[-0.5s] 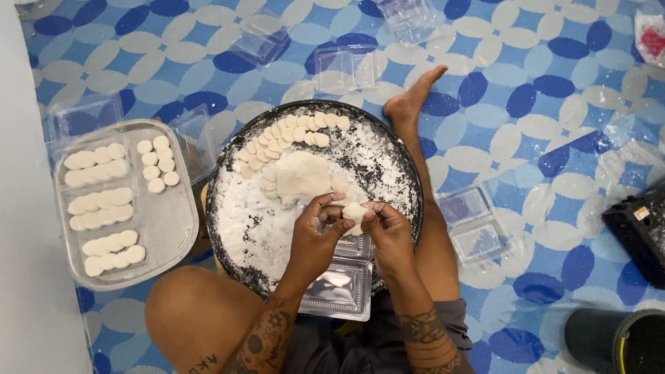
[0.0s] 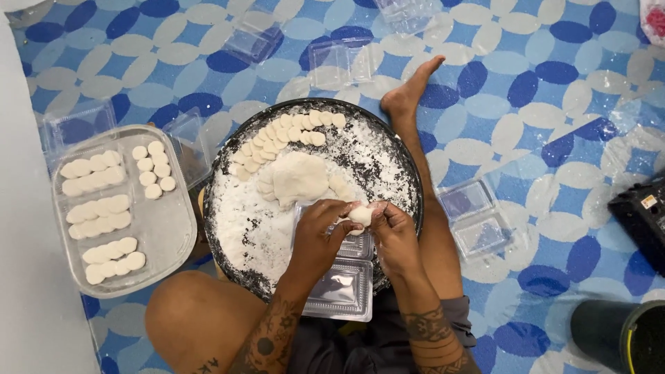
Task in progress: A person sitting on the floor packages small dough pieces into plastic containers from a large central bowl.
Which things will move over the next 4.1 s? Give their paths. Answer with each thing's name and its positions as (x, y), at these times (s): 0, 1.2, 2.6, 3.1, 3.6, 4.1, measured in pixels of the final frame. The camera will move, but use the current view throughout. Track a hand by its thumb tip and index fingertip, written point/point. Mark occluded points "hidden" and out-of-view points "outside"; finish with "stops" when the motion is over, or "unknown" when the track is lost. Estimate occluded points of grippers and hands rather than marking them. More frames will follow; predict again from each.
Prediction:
small round white dough piece: (361, 215) (326, 213) (357, 210) (344, 213) (338, 213) (347, 218)
left hand: (358, 223)/(356, 206) (323, 218)/(328, 217) (350, 215)/(356, 203) (336, 215)/(339, 203) (329, 215)/(329, 206) (354, 221)/(349, 217)
right hand: (378, 206)/(365, 211) (335, 217)/(329, 213) (350, 217)/(359, 201) (334, 225)/(346, 212) (338, 220)/(343, 208) (353, 213)/(348, 215)

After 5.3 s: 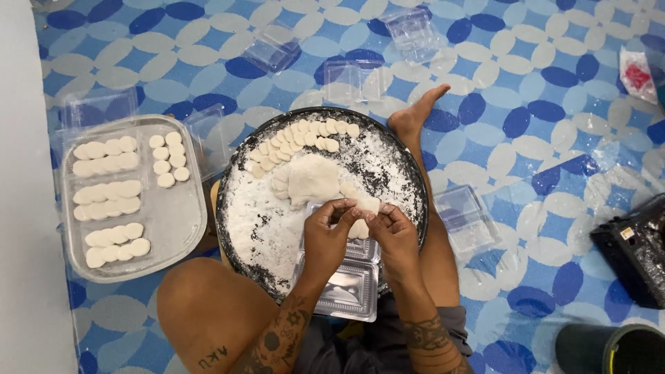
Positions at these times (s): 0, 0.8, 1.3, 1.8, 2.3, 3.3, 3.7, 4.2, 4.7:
small round white dough piece: (367, 206) (358, 220) (365, 225) (369, 221) (371, 216) (363, 211) (360, 210) (358, 218) (365, 216)
left hand: (357, 210)/(354, 203) (351, 222)/(361, 210) (369, 236)/(368, 219) (371, 224)/(366, 217) (374, 219)/(367, 213) (356, 211)/(361, 213) (357, 220)/(350, 203) (362, 224)/(359, 214) (370, 225)/(363, 208)
right hand: (371, 215)/(373, 208) (362, 223)/(362, 220) (371, 222)/(366, 232) (374, 220)/(368, 225) (374, 215)/(370, 210) (379, 212)/(379, 208) (368, 217)/(372, 201) (369, 221)/(372, 207) (372, 213)/(363, 218)

